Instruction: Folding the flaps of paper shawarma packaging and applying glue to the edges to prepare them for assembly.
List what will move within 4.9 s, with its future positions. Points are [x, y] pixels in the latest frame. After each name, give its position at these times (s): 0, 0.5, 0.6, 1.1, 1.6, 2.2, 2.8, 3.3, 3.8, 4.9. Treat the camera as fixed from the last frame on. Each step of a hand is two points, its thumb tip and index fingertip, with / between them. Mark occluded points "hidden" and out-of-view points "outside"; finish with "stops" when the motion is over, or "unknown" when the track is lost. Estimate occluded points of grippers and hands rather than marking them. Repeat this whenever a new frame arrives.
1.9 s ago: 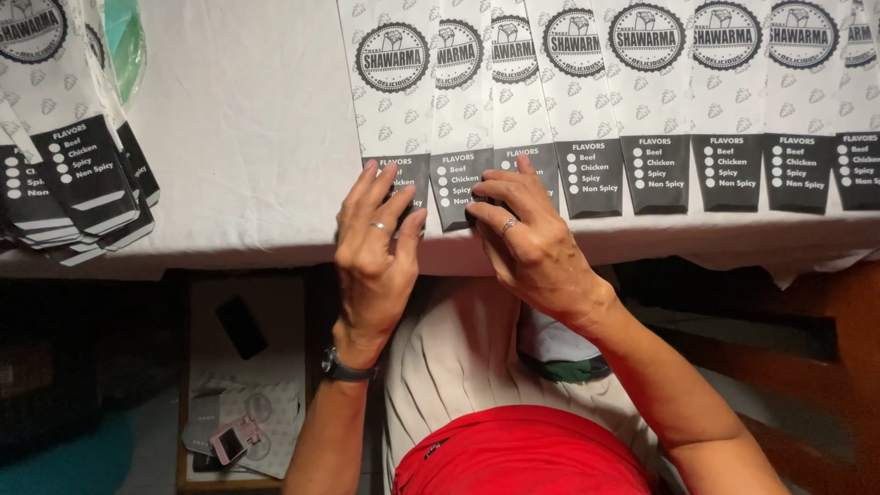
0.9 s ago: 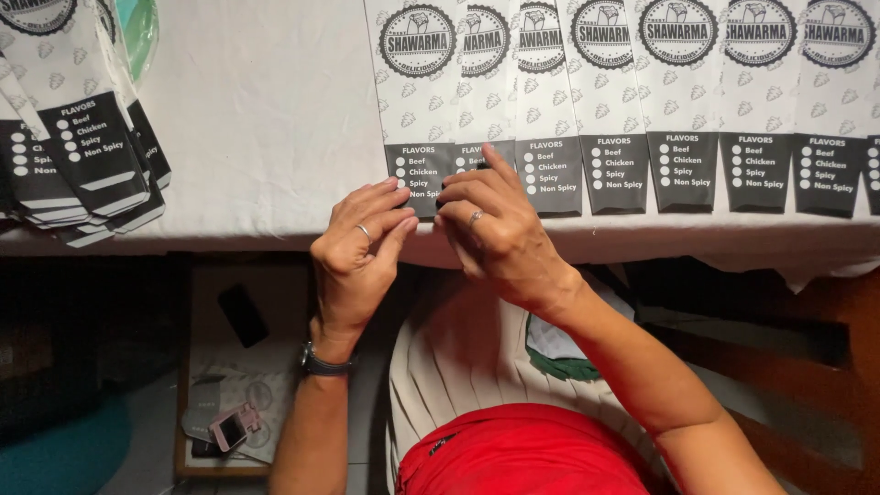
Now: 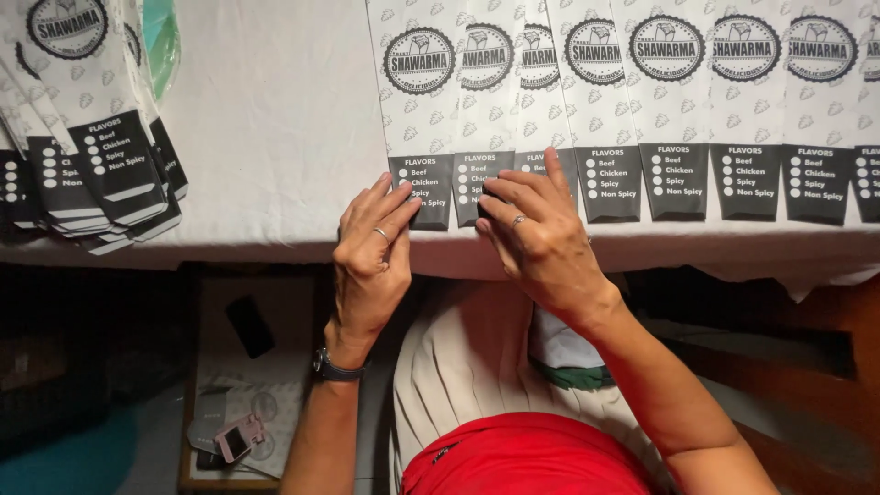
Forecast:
shawarma paper wrapper: [85, 66] [85, 66] [85, 66] [351, 82] [367, 92] [367, 97] [359, 100] [345, 106] [357, 107] [367, 111]
shawarma paper wrapper: hidden hidden hidden hidden hidden [311, 108] [292, 114] [245, 108] stops
shawarma paper wrapper: hidden hidden hidden [284, 104] [300, 111] [267, 105] [227, 114] [204, 109] stops
left hand: [406, 219]/[421, 203] [311, 189]/[320, 174] [202, 161]/[183, 136] [363, 186]/[331, 148] [300, 171]/[297, 138] [297, 155]/[255, 117] [329, 189]/[308, 158] [292, 199]/[296, 182] [360, 240]/[354, 220] [286, 209]/[285, 183]
right hand: [477, 218]/[481, 201] [433, 226]/[427, 206] [433, 225]/[429, 207] [435, 227]/[429, 204] [418, 230]/[407, 206] [369, 247]/[363, 221] [365, 239]/[357, 216] [378, 227]/[370, 202] [364, 235]/[364, 226] [382, 219]/[370, 218]

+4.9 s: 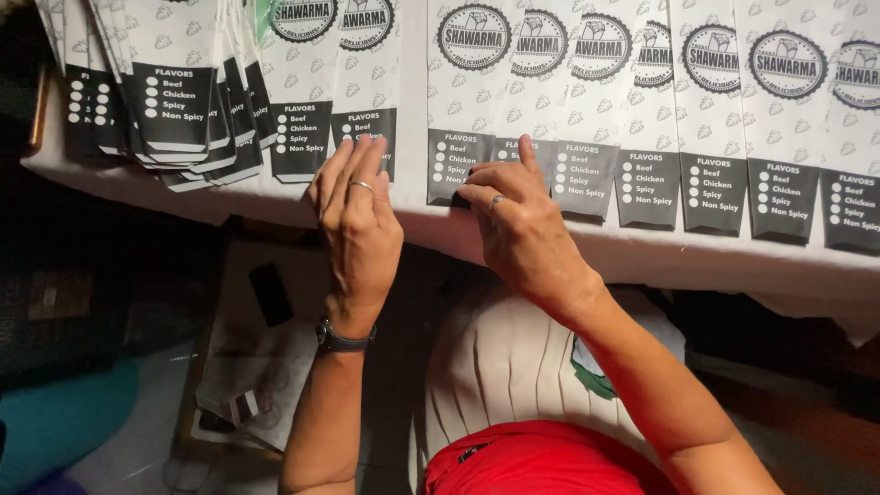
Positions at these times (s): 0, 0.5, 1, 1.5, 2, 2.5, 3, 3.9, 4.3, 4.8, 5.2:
shawarma paper wrapper: [364, 63] [404, 71] [400, 76] [402, 81] [410, 75] stops
shawarma paper wrapper: [301, 58] [301, 58] [301, 58] [301, 58] [301, 61] [347, 64] [344, 65] [348, 75] [351, 66] stops
stack of shawarma wrappers: [159, 69] [159, 69] [159, 69] [159, 69] [159, 69] [159, 69] [159, 69] [159, 69] [140, 74] [93, 22] [83, 22]
left hand: [382, 170]/[388, 143] [404, 184]/[407, 156] [384, 205]/[378, 181] [382, 188]/[376, 183] [327, 167]/[319, 138] [373, 182]/[353, 147] [326, 198]/[317, 170] [307, 173]/[307, 173] [273, 95]/[239, 52] [150, 63]/[159, 32] [157, 40]/[149, 26]
right hand: [474, 196]/[463, 193] [476, 203]/[458, 192] [396, 203]/[400, 194] [403, 192]/[408, 195] [412, 192]/[405, 189] [411, 191]/[395, 183] [334, 199]/[334, 180] [349, 182]/[352, 184] stops

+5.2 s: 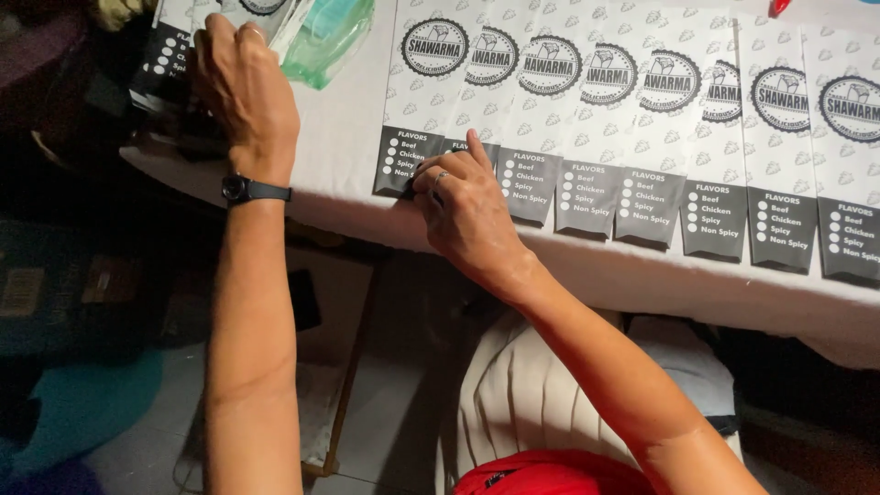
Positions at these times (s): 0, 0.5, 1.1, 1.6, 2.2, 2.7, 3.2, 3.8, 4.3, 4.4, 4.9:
shawarma paper wrapper: hidden [389, 85] [366, 76] [388, 67] [368, 69] [376, 76] [374, 78] [374, 80] [399, 82] [406, 79] [406, 79]
stack of shawarma wrappers: [199, 34] [225, 30] [225, 30] [225, 30] [225, 30] [225, 30] [225, 30] [225, 30] [225, 30] [225, 30] hidden
left hand: [254, 54]/[251, 41] [379, 115]/[382, 101] [342, 103]/[342, 89] [366, 143]/[374, 134] [337, 176]/[334, 156] [344, 193]/[343, 164] [344, 189]/[343, 172] [326, 176]/[333, 158] [333, 177]/[341, 154] [340, 174]/[343, 154] [367, 223]/[364, 204]
right hand: [424, 192]/[418, 193] [423, 191]/[412, 191] [436, 192]/[409, 182] [445, 201]/[435, 193] [535, 230]/[522, 229] [386, 185]/[390, 192] [359, 186]/[359, 190] [367, 203]/[356, 185] [415, 264]/[404, 235] [464, 305]/[459, 277] [755, 354]/[759, 355]

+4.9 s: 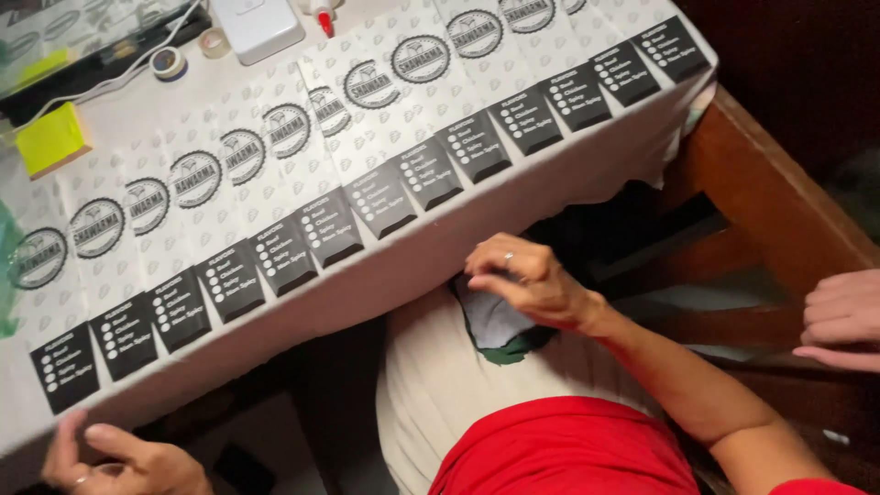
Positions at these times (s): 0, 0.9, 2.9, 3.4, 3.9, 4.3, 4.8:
white glue bottle with red tip: hidden hidden outside outside [770, 4] [762, 13] [762, 16]
left hand: [95, 428]/[82, 414] [481, 306]/[453, 322] [653, 97]/[649, 100] [684, 58]/[672, 73] [696, 82]/[673, 61] [686, 85]/[669, 62] [675, 89]/[668, 62]
right hand: [471, 280]/[476, 279] [515, 202]/[511, 209] outside outside [750, 22]/[792, 7] [744, 29]/[787, 8] [746, 31]/[785, 16]

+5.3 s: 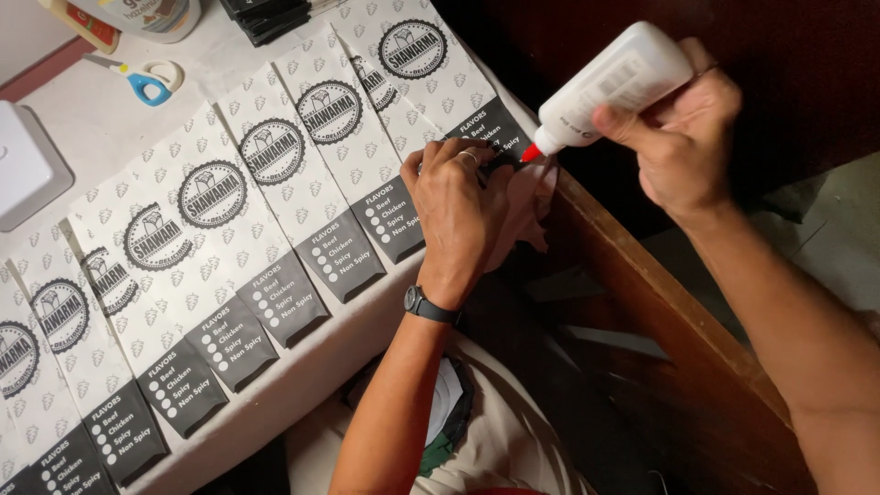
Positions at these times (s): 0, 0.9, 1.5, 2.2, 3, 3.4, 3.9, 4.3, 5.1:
white glue bottle with red tip: [612, 88] [619, 83] [562, 101] [580, 100] [535, 138] [520, 149] [529, 140] [569, 111] [493, 162]
left hand: [502, 172]/[493, 159] [459, 174]/[486, 153] [449, 186]/[453, 189] [450, 170]/[467, 166] [463, 229]/[460, 187] [473, 216]/[461, 187] [425, 197]/[461, 184] [415, 202]/[454, 185] [415, 246]/[398, 223]
right hand: [593, 111]/[639, 84] [602, 102]/[641, 67] [551, 119]/[585, 91] [572, 120]/[595, 109] [520, 163]/[558, 130] [509, 172]/[546, 143] [516, 163]/[553, 136] [560, 131]/[598, 115] [480, 182]/[523, 151]

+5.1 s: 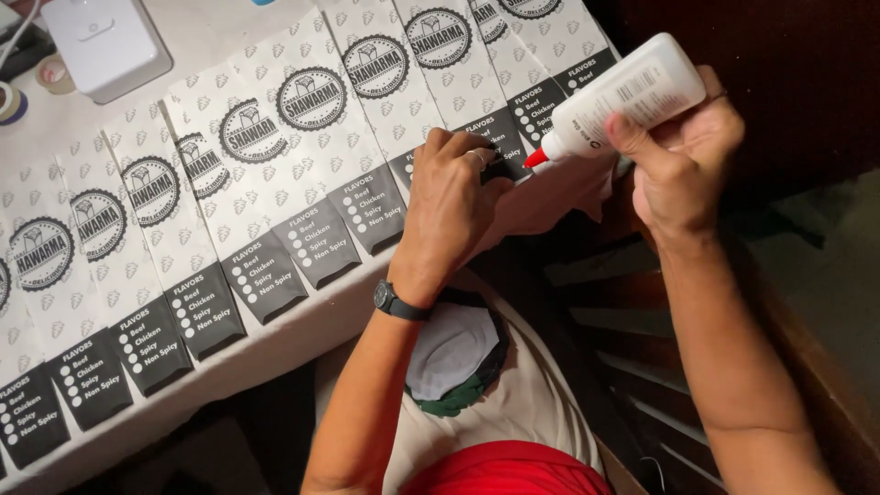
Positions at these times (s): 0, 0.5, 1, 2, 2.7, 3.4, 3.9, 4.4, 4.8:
white glue bottle with red tip: [622, 99] [562, 134] [593, 131] [557, 138] [557, 143] [568, 143] [481, 169] [458, 181] [458, 186]
left hand: [506, 183]/[493, 158] [508, 200]/[493, 165] [489, 167]/[495, 160] [449, 207]/[443, 195] [449, 207]/[441, 191] [410, 196]/[434, 200] [389, 255]/[378, 236] [394, 264]/[376, 236] [373, 235]/[378, 236]
right hand: [606, 115]/[653, 92] [546, 156]/[585, 130] [575, 150]/[611, 136] [544, 157]/[580, 125] [539, 162]/[578, 140] [543, 152]/[589, 121] [468, 195]/[506, 161] [444, 208]/[479, 177] [445, 213]/[478, 184]

